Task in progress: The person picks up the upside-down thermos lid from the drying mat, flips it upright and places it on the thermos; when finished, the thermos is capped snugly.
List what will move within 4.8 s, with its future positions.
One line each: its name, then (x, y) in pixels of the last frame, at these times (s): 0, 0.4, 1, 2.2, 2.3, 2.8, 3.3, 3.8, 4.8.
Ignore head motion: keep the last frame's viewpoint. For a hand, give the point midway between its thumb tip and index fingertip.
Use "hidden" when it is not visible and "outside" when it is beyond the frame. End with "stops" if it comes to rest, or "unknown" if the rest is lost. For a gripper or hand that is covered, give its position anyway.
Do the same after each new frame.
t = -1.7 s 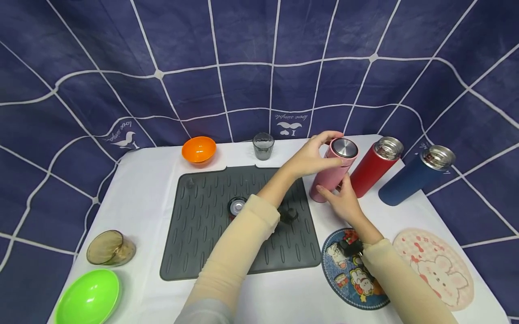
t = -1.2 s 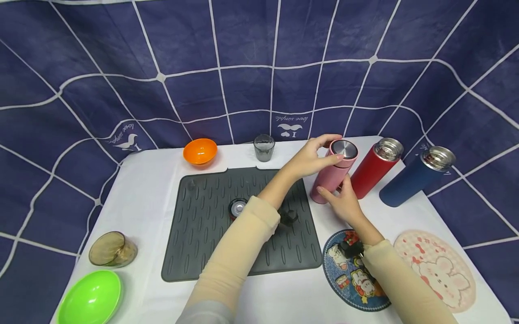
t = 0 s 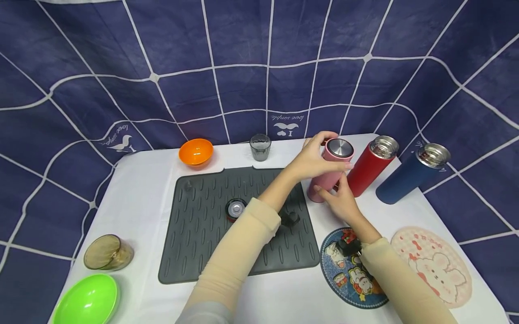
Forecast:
left hand: (342, 150) (339, 150) (341, 148) (346, 148) (346, 149) (347, 150) (345, 150) (348, 152) (354, 152)

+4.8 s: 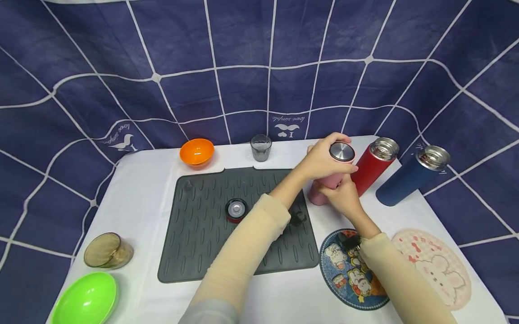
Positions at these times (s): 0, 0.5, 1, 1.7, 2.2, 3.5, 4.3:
left hand: (354, 154) (352, 153) (354, 158) (351, 154) (353, 159) (280, 169) (236, 209)
right hand: (324, 177) (324, 173) (320, 176) (321, 175) (320, 179) (380, 185) (372, 165)

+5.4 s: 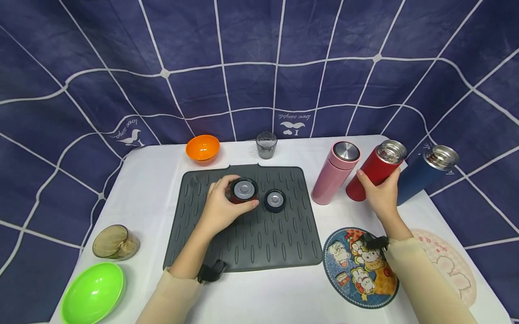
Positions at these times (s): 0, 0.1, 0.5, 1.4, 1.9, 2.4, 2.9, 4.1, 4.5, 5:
red thermos lid: (242, 191) (249, 188) (288, 175) (414, 145) (407, 146) (405, 145) (404, 144) (400, 147) stops
left hand: (246, 191) (253, 187) (295, 175) (423, 148) (414, 146) (412, 143) (411, 140) (409, 145) (410, 146) (413, 148)
right hand: (374, 165) (374, 165) (373, 166) (369, 170) (369, 175) stops

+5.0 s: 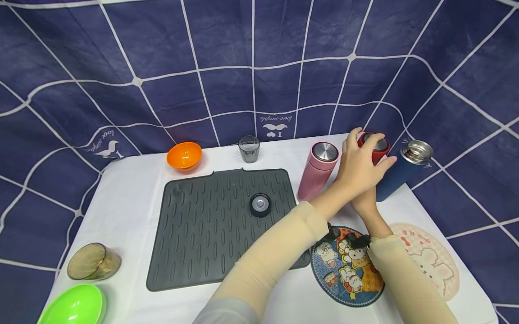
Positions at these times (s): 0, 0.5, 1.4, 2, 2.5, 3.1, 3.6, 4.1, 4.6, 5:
left hand: (389, 145) (387, 144) (386, 143) (385, 147) (384, 151) (385, 145) (379, 153) (381, 154) (386, 154) (379, 154)
right hand: (351, 175) (349, 171) (353, 165) stops

